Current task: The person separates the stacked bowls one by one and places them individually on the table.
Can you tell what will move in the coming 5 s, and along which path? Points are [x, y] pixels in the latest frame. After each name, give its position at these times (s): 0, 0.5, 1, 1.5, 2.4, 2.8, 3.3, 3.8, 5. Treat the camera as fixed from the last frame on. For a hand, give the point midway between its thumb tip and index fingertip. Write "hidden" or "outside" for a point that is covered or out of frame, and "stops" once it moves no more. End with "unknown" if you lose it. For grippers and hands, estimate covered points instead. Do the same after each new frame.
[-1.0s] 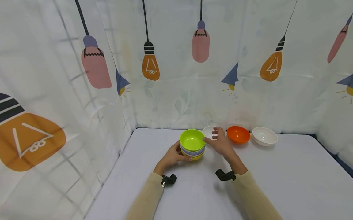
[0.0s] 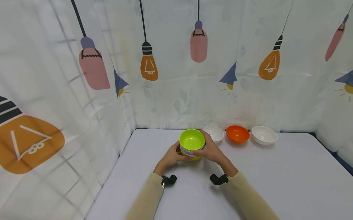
lime green bowl: [192, 140] [192, 140] [192, 140] [192, 140] [193, 139] [194, 137] [199, 134] [203, 131] [229, 140]
right hand: [188, 142] [187, 142] [187, 142] [188, 142] [188, 141] [190, 138] [195, 135] [199, 132] [225, 141]

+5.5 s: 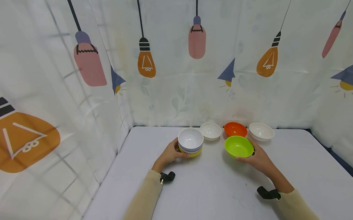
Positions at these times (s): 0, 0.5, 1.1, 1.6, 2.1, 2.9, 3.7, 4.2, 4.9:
lime green bowl: [239, 147] [249, 152] [254, 152] [260, 152] [266, 152] [273, 152] [277, 151] stops
right hand: [237, 147] [246, 154] [254, 154] [261, 154] [267, 153] [275, 153] [279, 153] [279, 153] [278, 147]

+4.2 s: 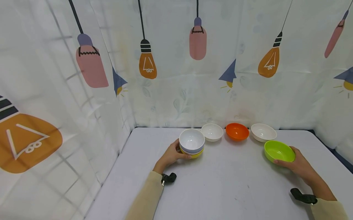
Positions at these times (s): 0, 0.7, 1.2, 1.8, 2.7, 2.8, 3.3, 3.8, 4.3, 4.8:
white bowl: [191, 140] [191, 140] [191, 140] [191, 140] [192, 140] [191, 140] [192, 140] [192, 140] [193, 137] [196, 134]
right hand: [281, 154] [280, 148] [248, 149] [209, 146] [191, 141] [190, 141] [189, 141] [189, 140] [191, 138] [193, 135]

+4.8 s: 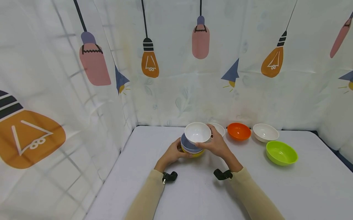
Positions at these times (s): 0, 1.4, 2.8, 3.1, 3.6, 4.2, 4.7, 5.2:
white bowl: [197, 133] [213, 131] [238, 149] [240, 151] [243, 151] [246, 150] stops
right hand: [195, 135] [210, 132] [236, 150] [239, 152] [242, 153] [245, 152] stops

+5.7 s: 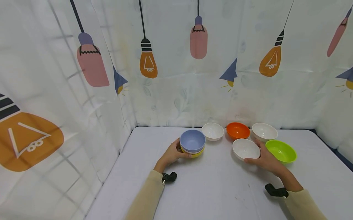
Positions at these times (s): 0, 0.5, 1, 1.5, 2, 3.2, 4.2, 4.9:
right hand: [246, 151] [244, 146] [219, 146] [199, 143] [193, 142] [190, 141] [196, 136] [190, 140]

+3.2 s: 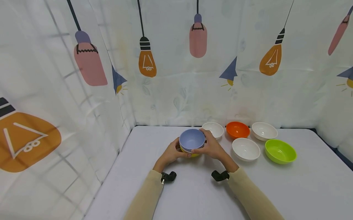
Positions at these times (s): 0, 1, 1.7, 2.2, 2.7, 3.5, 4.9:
light blue bowl: [192, 140] [192, 140] [193, 139] [196, 136] [201, 134] [215, 141] [214, 150]
right hand: [190, 141] [196, 136] [189, 139] [193, 136] [199, 133] [213, 142] [213, 152]

